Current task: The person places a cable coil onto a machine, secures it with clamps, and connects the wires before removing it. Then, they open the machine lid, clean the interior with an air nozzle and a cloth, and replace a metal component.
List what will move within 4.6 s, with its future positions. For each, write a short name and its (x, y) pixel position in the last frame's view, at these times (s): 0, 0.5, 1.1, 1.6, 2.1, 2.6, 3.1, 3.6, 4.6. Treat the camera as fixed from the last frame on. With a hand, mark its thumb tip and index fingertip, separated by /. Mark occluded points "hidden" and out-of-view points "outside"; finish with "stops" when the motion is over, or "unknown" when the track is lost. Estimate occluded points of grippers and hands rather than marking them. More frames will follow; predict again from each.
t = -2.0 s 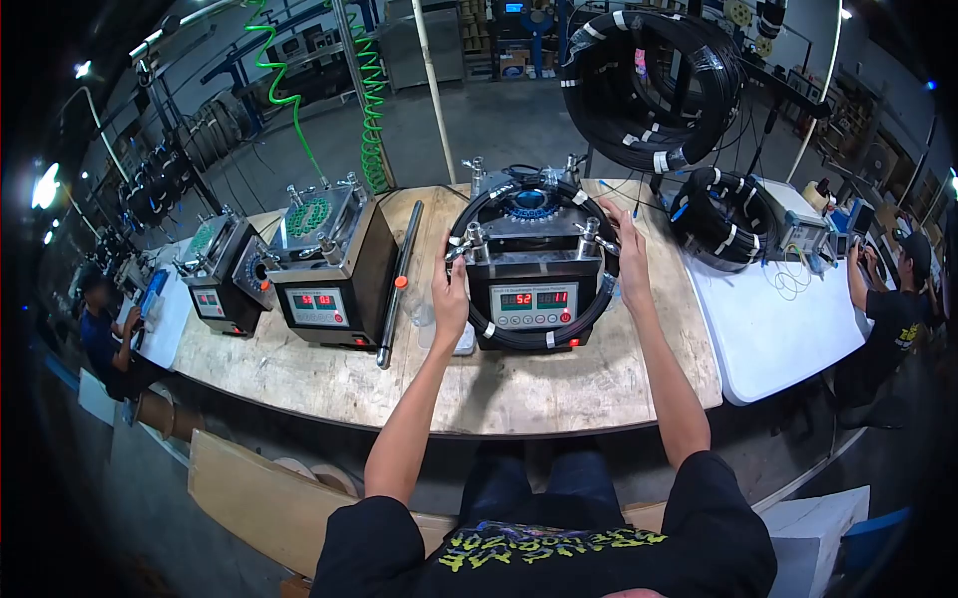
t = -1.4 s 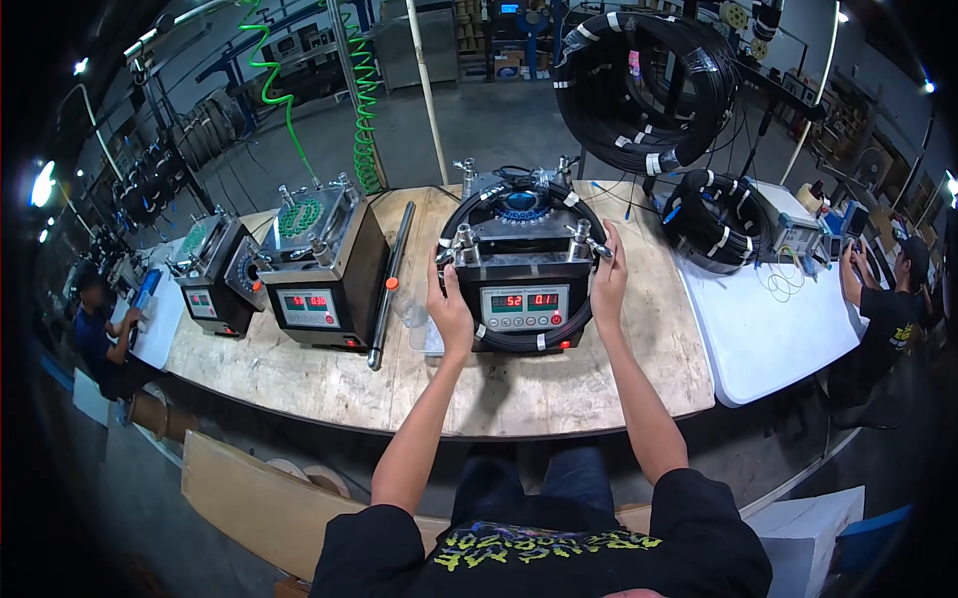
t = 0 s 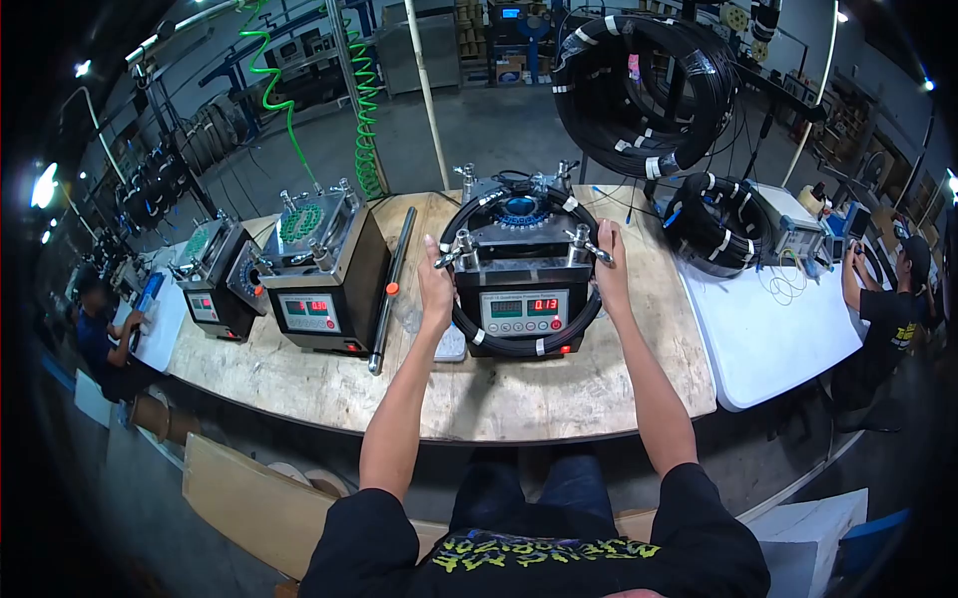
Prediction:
left hand: (426, 236)/(448, 271) (467, 195)/(475, 187) (467, 216)/(467, 199) (453, 231)/(451, 214) (448, 240)/(444, 222) (447, 269)/(434, 246) (466, 310)/(435, 285) (432, 233)/(445, 255) (488, 195)/(488, 191)
right hand: (607, 222)/(595, 231) (568, 191)/(565, 187) (577, 203)/(571, 195) (587, 210)/(581, 207) (600, 236)/(592, 227) (601, 247)/(598, 232) (587, 298)/(612, 275) (609, 228)/(594, 236) (553, 190)/(551, 187)

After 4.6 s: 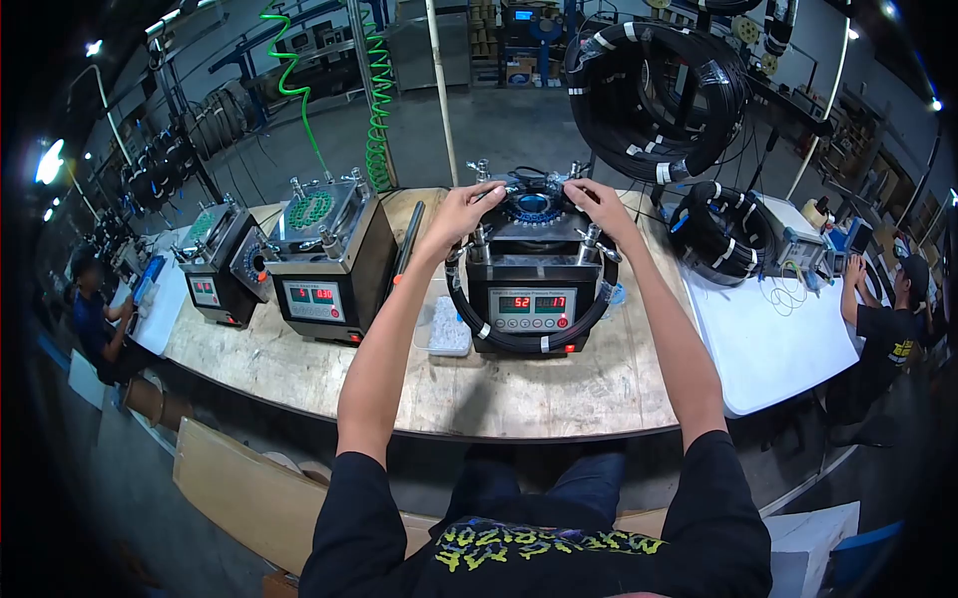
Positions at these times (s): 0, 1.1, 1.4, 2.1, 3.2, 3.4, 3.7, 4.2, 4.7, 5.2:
left hand: (503, 190)/(503, 186) (453, 263)/(446, 241) (466, 287)/(445, 266) (480, 311)/(447, 286) (453, 210)/(461, 238) (458, 211)/(460, 242) (454, 215)/(459, 245) (480, 188)/(487, 180) (491, 192)/(501, 181) (457, 235)/(460, 222)
right hand: (567, 189)/(564, 187) (616, 255)/(611, 242) (599, 294)/(617, 277) (621, 257)/(613, 251) (620, 229)/(603, 223) (609, 212)/(596, 208) (564, 188)/(557, 180) (564, 189)/(557, 181) (587, 206)/(580, 190) (614, 236)/(602, 239)

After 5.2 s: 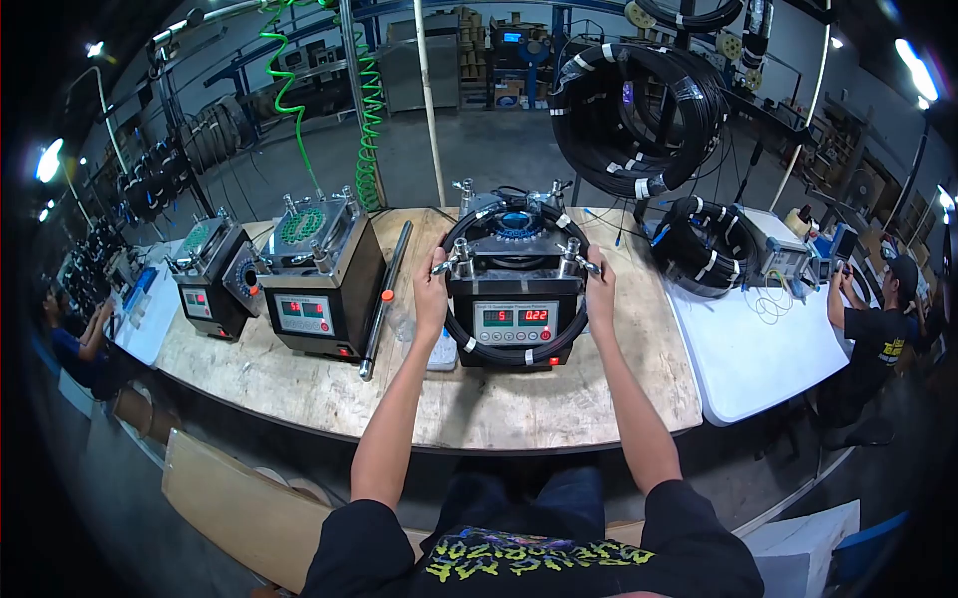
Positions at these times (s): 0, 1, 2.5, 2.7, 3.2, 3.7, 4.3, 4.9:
left hand: (442, 250)/(445, 238) (467, 328)/(433, 300) (458, 221)/(463, 212) (451, 237)/(451, 226) (441, 278)/(435, 259) (440, 286)/(433, 268) (441, 223)/(443, 224) (487, 203)/(494, 199)
right hand: (593, 250)/(582, 253) (572, 308)/(594, 297) (582, 227)/(575, 219) (593, 251)/(582, 247) (599, 258)/(590, 245) (556, 211)/(554, 205) (545, 206)/(546, 209) (565, 222)/(561, 217)

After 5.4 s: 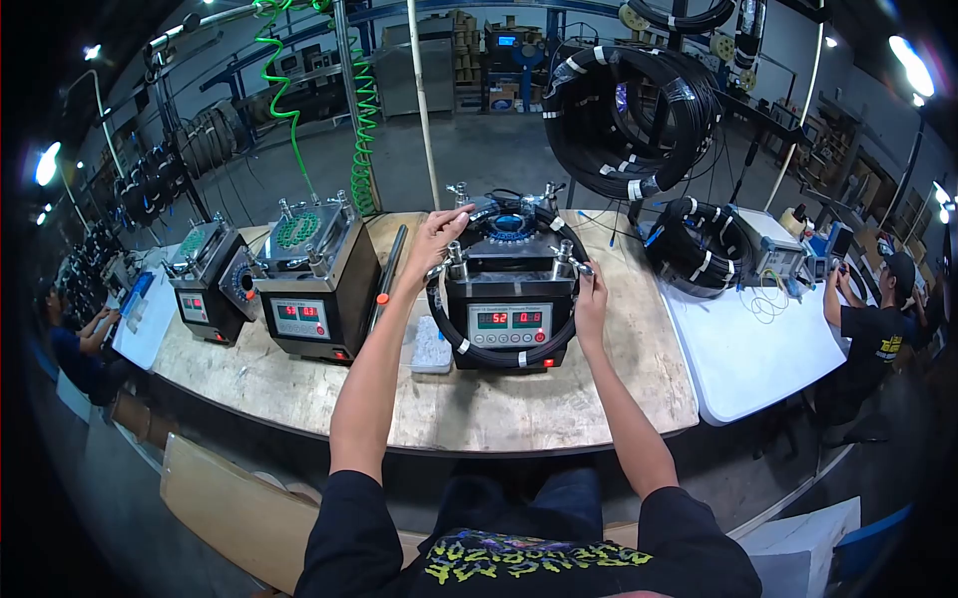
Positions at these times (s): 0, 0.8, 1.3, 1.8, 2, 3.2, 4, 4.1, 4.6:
left hand: (465, 216)/(472, 208) (458, 325)/(426, 298) (456, 326)/(426, 298) (431, 292)/(423, 283) (440, 237)/(437, 226) (452, 318)/(459, 279) (461, 323)/(465, 306) (450, 306)/(441, 288) (460, 240)/(458, 230)
right hand: (585, 268)/(585, 258) (565, 315)/(593, 297) (586, 233)/(588, 213) (581, 245)/(580, 223) (581, 245)/(581, 223) (585, 302)/(592, 290) (542, 204)/(548, 183) (545, 199)/(550, 179) (547, 176)/(556, 186)

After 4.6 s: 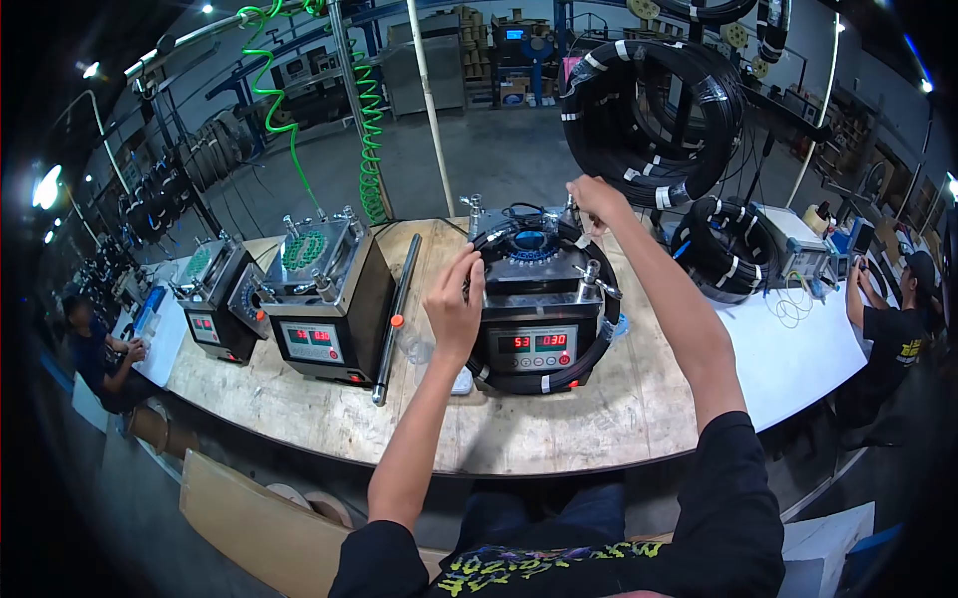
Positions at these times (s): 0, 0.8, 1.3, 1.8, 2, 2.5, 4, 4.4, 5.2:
metal clamp lever: (575, 200) (579, 203) (581, 203) (553, 200) (552, 202) (561, 202) stops
left hand: (477, 266)/(474, 253) (480, 273)/(476, 260) (480, 274)/(476, 261) (480, 274)/(476, 261) (478, 272)/(474, 259) (466, 209)/(463, 224) (473, 181)/(483, 193) (470, 177)/(486, 198) (442, 276)/(446, 278)
right hand: (569, 184)/(578, 194) (581, 196)/(574, 203) (588, 193)/(582, 200) (556, 196)/(545, 196) (550, 197)/(542, 189) (589, 246)/(587, 228) (608, 276)/(609, 267) stops

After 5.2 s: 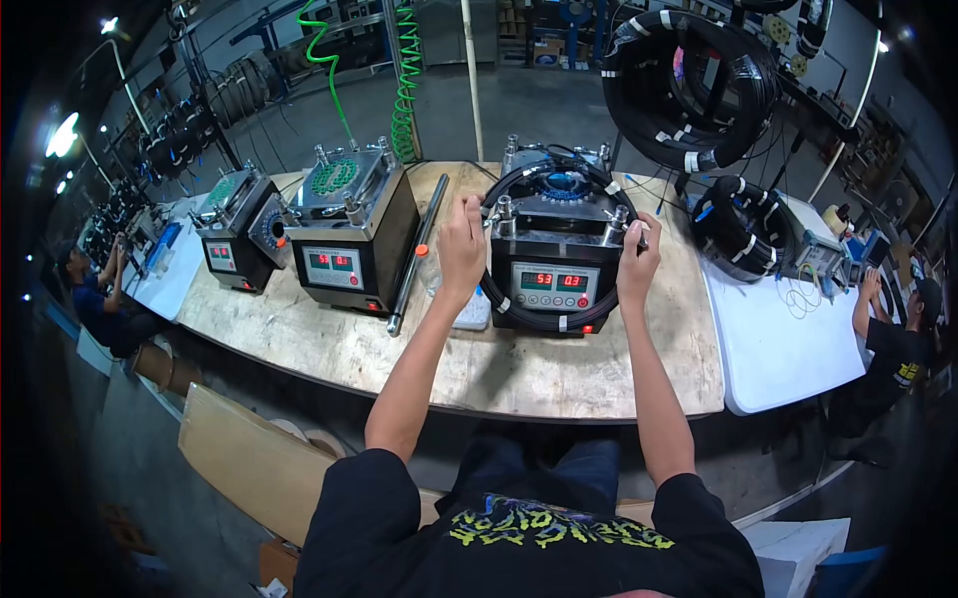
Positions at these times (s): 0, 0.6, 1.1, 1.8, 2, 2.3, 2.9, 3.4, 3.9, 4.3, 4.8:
metal clamp lever: (491, 218) (500, 220) (533, 234) (518, 219) (520, 220) (518, 221) (520, 219) stops
metal clamp lever: (633, 233) (633, 233) (633, 233) (631, 234) (628, 235) (601, 227) stops
left hand: (478, 201)/(479, 206) (511, 221)/(504, 220) (547, 228)/(555, 219) (536, 218)/(507, 172) (536, 220)/(508, 174) (535, 220)/(507, 175) (526, 222)/(504, 183) (519, 219)/(502, 184) (528, 202)/(508, 169) (563, 160)/(532, 149) (573, 158)/(555, 143)
right hand: (635, 223)/(638, 217) (635, 224)/(641, 227) (632, 237)/(639, 233) (627, 245)/(651, 217) (622, 242)/(641, 217) (573, 237)/(584, 208) (586, 164)/(575, 153) stops

